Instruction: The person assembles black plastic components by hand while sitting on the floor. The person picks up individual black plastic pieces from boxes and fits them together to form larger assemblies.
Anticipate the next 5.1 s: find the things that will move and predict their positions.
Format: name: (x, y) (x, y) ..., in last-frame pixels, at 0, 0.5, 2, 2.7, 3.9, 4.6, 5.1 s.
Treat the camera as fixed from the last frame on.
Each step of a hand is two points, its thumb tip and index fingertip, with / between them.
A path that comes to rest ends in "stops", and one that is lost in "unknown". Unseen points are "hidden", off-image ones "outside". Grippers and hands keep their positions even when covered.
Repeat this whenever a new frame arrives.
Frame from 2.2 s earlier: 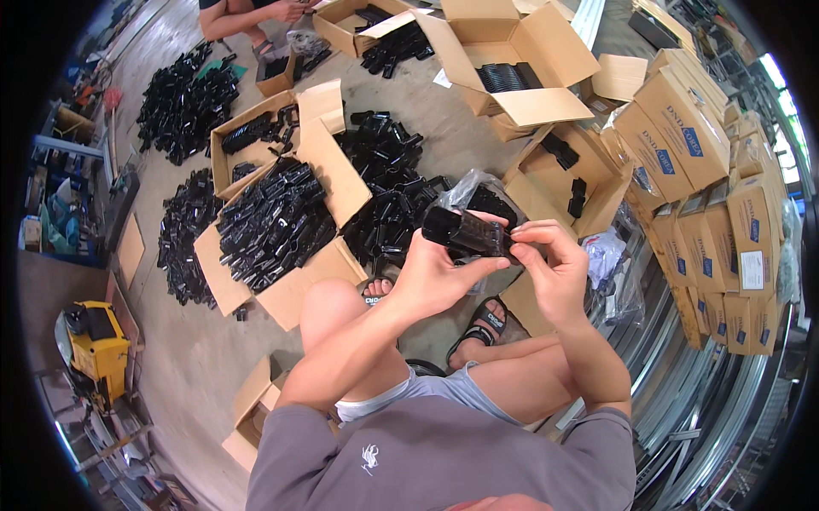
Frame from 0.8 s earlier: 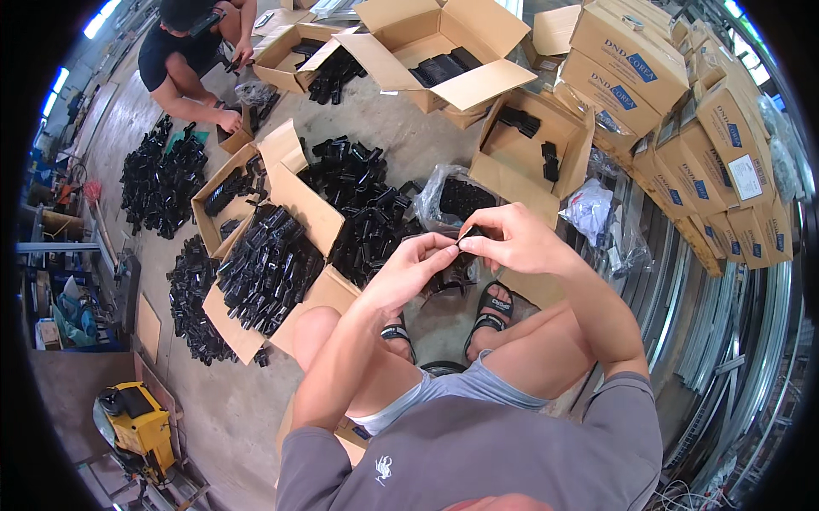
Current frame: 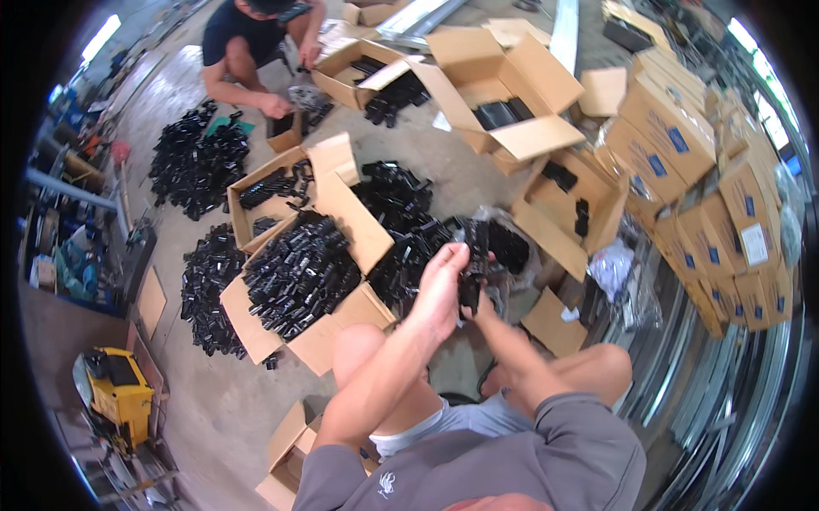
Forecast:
black T-shaped joint assembly: (472, 262) (484, 252) (473, 247) (484, 244) stops
left hand: (450, 249)/(462, 252) (477, 243)/(485, 249) (462, 247)/(466, 247) (473, 248)/(470, 242) (479, 250)/(475, 244) stops
right hand: (455, 302)/(457, 297) (457, 304)/(459, 298) (494, 254)/(495, 242) (494, 248)/(500, 246) (500, 253)/(504, 250) stops

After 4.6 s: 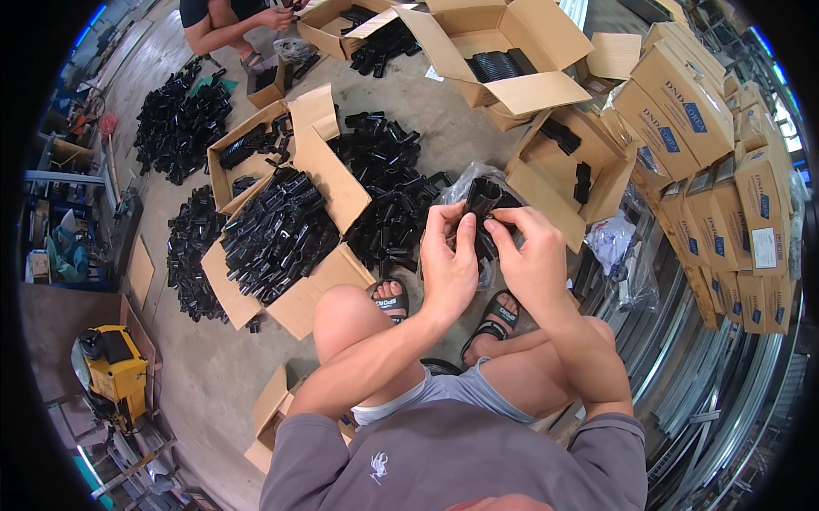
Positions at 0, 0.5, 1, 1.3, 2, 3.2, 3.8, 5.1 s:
black T-shaped joint assembly: (481, 211) (483, 212) (483, 211) (483, 209) (482, 209) (482, 228) (503, 252) (523, 254)
left hand: (470, 215)/(467, 210) (471, 216)/(466, 210) (473, 216)/(467, 209) (473, 216)/(468, 208) (471, 215)/(466, 207) (468, 205)/(494, 217) (487, 228)/(504, 251) (514, 284)/(525, 272)
right hand: (494, 222)/(501, 217) (494, 221)/(499, 221) (494, 221)/(501, 216) (495, 221)/(503, 214) (492, 223)/(502, 214) (504, 232)/(511, 216) (523, 208)/(514, 216) (554, 202)/(532, 207)

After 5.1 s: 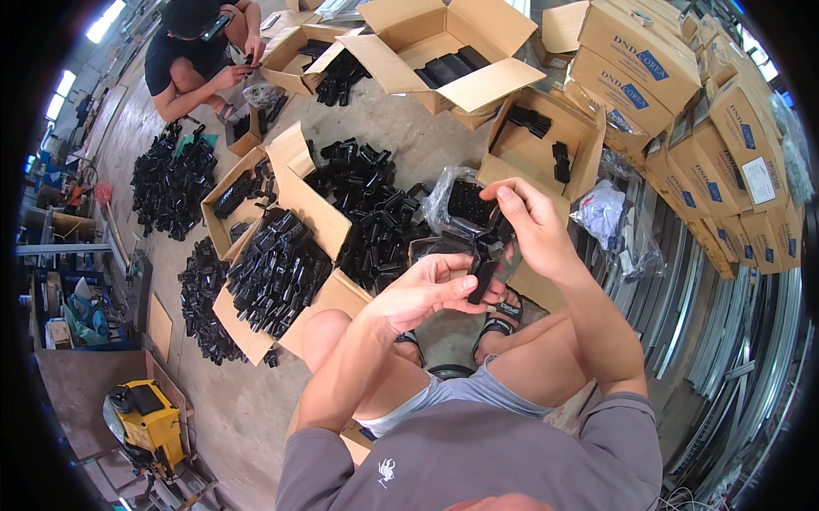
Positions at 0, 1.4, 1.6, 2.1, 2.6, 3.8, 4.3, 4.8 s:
black T-shaped joint assembly: (485, 247) (471, 246) (468, 244) (406, 198) (427, 212) (387, 174) (398, 180) (416, 184)
small black bolt: hidden hidden hidden hidden hidden (411, 203) (416, 203) (429, 204)
left hand: (478, 278)/(495, 264) (478, 287)/(481, 269) (473, 285)/(475, 269) (409, 237)/(391, 212) (426, 250)/(418, 247) (400, 212)/(401, 202) (410, 221)/(404, 198) (416, 225)/(401, 204)
right hand: (504, 189)/(487, 200) (485, 197)/(484, 193) (481, 201)/(483, 193) (487, 219)/(490, 220) (478, 217)/(486, 209) (421, 200)/(427, 198) (419, 204)/(420, 197) (430, 206)/(431, 199)

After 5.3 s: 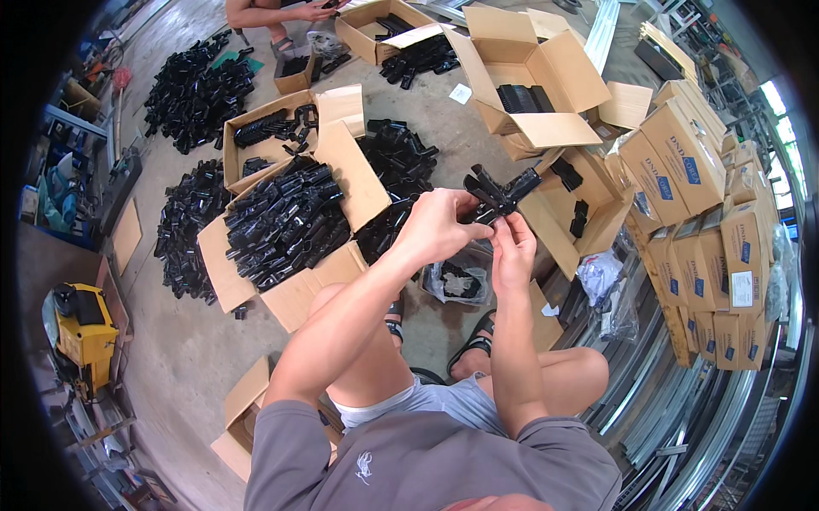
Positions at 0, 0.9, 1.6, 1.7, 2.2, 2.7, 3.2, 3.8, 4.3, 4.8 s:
black T-shaped joint assembly: (500, 197) (497, 198) (514, 211) (512, 203) (461, 158) (448, 147) (456, 142) (459, 146) (464, 153) (466, 152)
left hand: (485, 233)/(475, 209) (483, 232)/(473, 202) (486, 213)/(488, 208) (486, 209)/(489, 207) (444, 176)/(447, 172) (436, 170)/(437, 164) (445, 169)/(444, 160) (452, 179)/(443, 165) (456, 187)/(446, 169) (460, 190)/(447, 168)
right hand: (498, 218)/(497, 208) (492, 220)/(485, 218) (497, 221)/(495, 212) (493, 218)/(491, 207) (484, 221)/(481, 229) (450, 283)/(451, 280) (453, 278)/(453, 276) (479, 178)/(484, 171) (473, 185)/(477, 179) (475, 186)/(479, 178)

